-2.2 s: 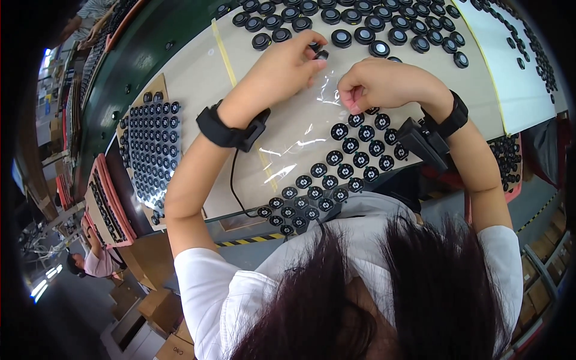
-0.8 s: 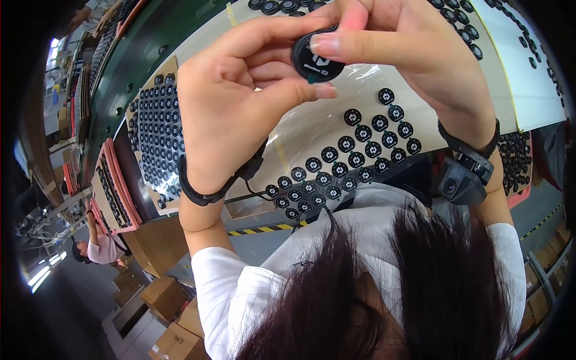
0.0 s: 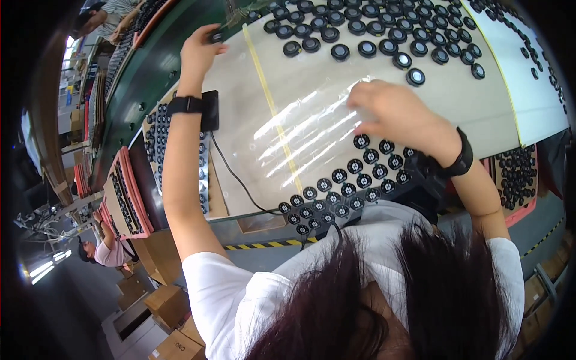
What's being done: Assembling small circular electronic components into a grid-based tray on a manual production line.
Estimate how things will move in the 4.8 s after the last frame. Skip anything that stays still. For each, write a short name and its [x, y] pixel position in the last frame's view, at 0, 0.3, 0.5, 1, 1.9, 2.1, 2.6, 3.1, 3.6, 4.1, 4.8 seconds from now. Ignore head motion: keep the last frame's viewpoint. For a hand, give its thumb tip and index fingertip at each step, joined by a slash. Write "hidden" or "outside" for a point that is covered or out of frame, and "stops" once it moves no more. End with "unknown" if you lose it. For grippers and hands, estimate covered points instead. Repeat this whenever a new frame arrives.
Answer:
black round housing: [292, 49] [292, 49] [292, 49] [294, 48] [305, 71] [304, 74] [304, 69] [320, 65] hidden hidden hidden
black round housing: [340, 51] [340, 51] [340, 51] [340, 51] [340, 51] [340, 51] [340, 51] [340, 51] [340, 51] [348, 54] [319, 46]
round black logo sticker: [361, 141] [361, 141] [361, 141] [359, 149] [295, 74] [302, 76] [306, 71] [323, 64] hidden hidden hidden
left hand: [223, 42]/[223, 27] [214, 46]/[208, 38] [268, 47]/[263, 31] [308, 58]/[294, 48] [314, 89]/[298, 53] [313, 89]/[298, 53] [309, 86]/[292, 48] [298, 73]/[297, 38] [226, 40]/[223, 32] [348, 64]/[358, 50] [313, 38]/[331, 36]
right hand: [363, 121]/[359, 102] [367, 135]/[371, 127] [365, 138]/[370, 130] [368, 144]/[371, 137] [314, 55]/[329, 62] [311, 59]/[324, 65] [303, 58]/[317, 66] [350, 47]/[362, 39] [396, 137]/[400, 132] [393, 144]/[396, 134] [393, 143]/[398, 136]

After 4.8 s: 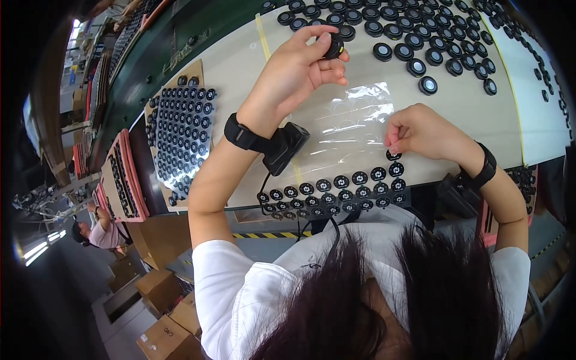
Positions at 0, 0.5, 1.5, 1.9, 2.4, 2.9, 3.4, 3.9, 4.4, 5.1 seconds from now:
black round housing: [331, 45] [357, 86] [349, 78] [339, 73] [329, 52] hidden hidden hidden hidden hidden
clear plastic sticker sheet: [335, 151] [335, 151] [335, 151] [335, 151] [335, 151] [335, 151] [349, 172] [348, 204] [357, 182] [357, 154]
round black logo sticker: [393, 153] [388, 93] [356, 82] [345, 77] [329, 53] hidden hidden hidden hidden hidden
left hand: [325, 36]/[344, 35] [359, 107]/[364, 64] [355, 102]/[346, 54] [345, 99]/[329, 46] [326, 69]/[333, 38] [205, 42]/[193, 36] [309, 199]/[307, 149] [287, 178]/[234, 159] [285, 195]/[287, 189] [304, 175]/[302, 176]
right hand: [397, 150]/[402, 144] [394, 89]/[410, 93] [356, 66]/[367, 73] [345, 63]/[359, 74] [390, 59]/[410, 17] [469, 130]/[482, 95] [454, 146]/[424, 122] [420, 194]/[408, 187] [419, 177]/[417, 172] [417, 136]/[419, 130]

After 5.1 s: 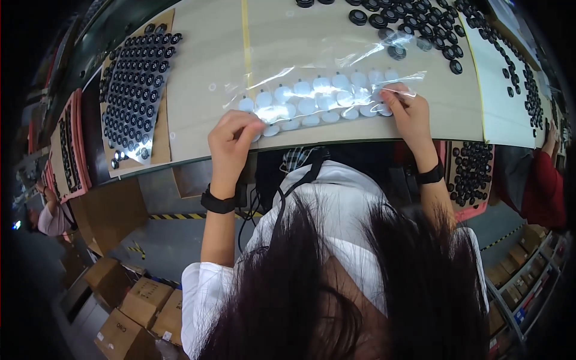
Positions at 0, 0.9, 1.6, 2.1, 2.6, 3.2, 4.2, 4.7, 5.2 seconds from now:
black round housing: [357, 17] [357, 17] [357, 17] [357, 17] [357, 17] [357, 17] [338, 13] [340, 1] outside
clear plastic sticker sheet: [322, 99] [309, 85] [325, 81] [319, 84] [322, 94] [371, 135] [346, 68] stops
round black logo sticker: hidden hidden hidden hidden hidden hidden [364, 98] [378, 65] [347, 0]
left hand: [260, 125]/[257, 125] [265, 120]/[250, 130] [334, 152]/[332, 110] [296, 156]/[295, 115] [251, 138]/[221, 107] [294, 140]/[283, 91] [332, 25]/[336, 8] [345, 18]/[341, 4] [333, 18]/outside
right hand: [381, 97]/[383, 94] [373, 93]/[390, 90] [374, 90]/[397, 74] [372, 135]/[374, 99] [406, 113]/[421, 79] [432, 128]/[430, 110] [370, 89]/[370, 86] [381, 63]/[384, 63] outside/[363, 0]

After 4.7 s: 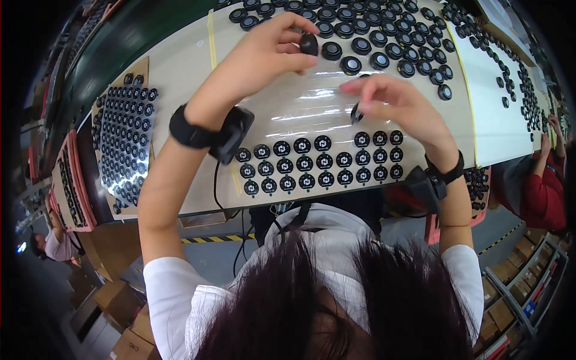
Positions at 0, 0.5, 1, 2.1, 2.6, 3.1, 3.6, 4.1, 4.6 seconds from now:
black round housing: [309, 44] [299, 61] [297, 54] hidden hidden hidden hidden hidden hidden
black round housing: [249, 22] hidden hidden [275, 40] [278, 36] [288, 48] [303, 43] [183, 14] [173, 15]
round black logo sticker: [357, 112] [307, 62] [295, 58] hidden hidden hidden hidden hidden hidden
round black logo sticker: [322, 143] [322, 143] [322, 143] [306, 150] [315, 63] [294, 53] [291, 52] hidden hidden
round black logo sticker: [301, 146] [301, 146] [301, 146] [301, 146] [301, 146] [301, 146] [301, 146] [301, 146] [289, 158]
left hand: [318, 62]/[314, 42] [295, 85]/[288, 33] [303, 81]/[291, 29] [276, 55]/[277, 31] [281, 58]/[290, 30] [293, 75]/[290, 27] [291, 75]/[285, 25] [187, 20]/[186, 7] [252, 30]/[260, 17]
right hand: [361, 110]/[365, 109] [311, 45]/[327, 57] [300, 42]/[317, 56] [316, 143]/[318, 139] [322, 66]/[328, 58] [306, 42]/[321, 54] [302, 41]/[319, 51] [279, 152]/[282, 141] [289, 151]/[294, 145]

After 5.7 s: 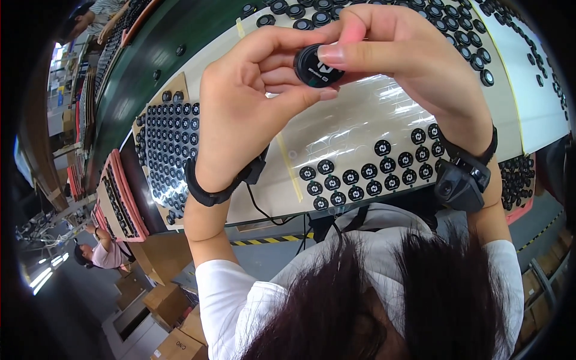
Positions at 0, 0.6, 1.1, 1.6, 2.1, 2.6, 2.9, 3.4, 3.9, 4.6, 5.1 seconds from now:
black round housing: [318, 66] [313, 59] [316, 63] [326, 68] [313, 73] [341, 98] [351, 98] [376, 87] [360, 90] [214, 27] hidden
black round housing: [265, 21] [265, 21] [265, 21] [265, 21] [265, 21] [265, 21] [265, 21] [265, 21] [265, 21] [265, 21] [279, 19]
round black logo sticker: [324, 65] [337, 62] [359, 70] [391, 78] [358, 80] [385, 117] [398, 121] hidden hidden hidden hidden
left hand: [324, 90]/[321, 39] [332, 83]/[303, 24] [332, 85]/[299, 30] [341, 88]/[310, 29] [316, 96]/[297, 45] [357, 129]/[335, 50] [363, 127]/[347, 43] [364, 103]/[360, 51] [357, 99]/[351, 73] [223, 31]/[213, 22] [277, 21]/[280, 6]
right hand: [327, 47]/[345, 57] [317, 39]/[335, 54] [332, 39]/[346, 55] [331, 48]/[355, 66] [318, 58]/[353, 46] [375, 83]/[348, 72] [384, 87]/[357, 70] [398, 105]/[389, 66] [376, 106]/[373, 79] [336, 163]/[338, 156] [330, 159]/[334, 150]

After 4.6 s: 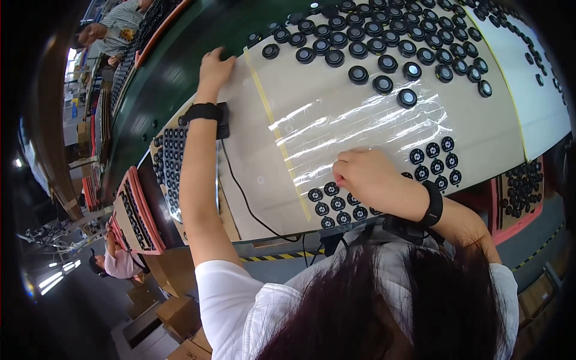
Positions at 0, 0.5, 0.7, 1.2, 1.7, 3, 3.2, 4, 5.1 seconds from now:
black round housing: [270, 51] [279, 48] [278, 66] [281, 122] [287, 181] [231, 51] hidden hidden hidden
black round housing: [334, 58] [334, 58] [334, 58] [334, 58] [334, 58] [334, 58] [334, 58] [337, 131] [323, 139]
round black logo sticker: [331, 189] [331, 189] [327, 186] [310, 164] [288, 187] hidden hidden hidden hidden
round black logo sticker: hidden hidden hidden [368, 178] [368, 178] [368, 178] [375, 175] [366, 180] [340, 194]
left hand: [231, 58]/[221, 49] [280, 49]/[281, 34] [277, 70]/[282, 58] [294, 128]/[286, 92] [304, 156]/[294, 110] [232, 52]/[229, 39] [325, 75]/[336, 55] [343, 146]/[350, 101] [333, 164]/[320, 120]
right hand: [341, 184]/[343, 177] [336, 180]/[339, 171] [331, 180]/[334, 171] [319, 157]/[322, 147] [310, 195]/[321, 181] [374, 163]/[377, 156] [377, 161]/[379, 156] [372, 123]/[370, 109] [331, 148]/[354, 107]

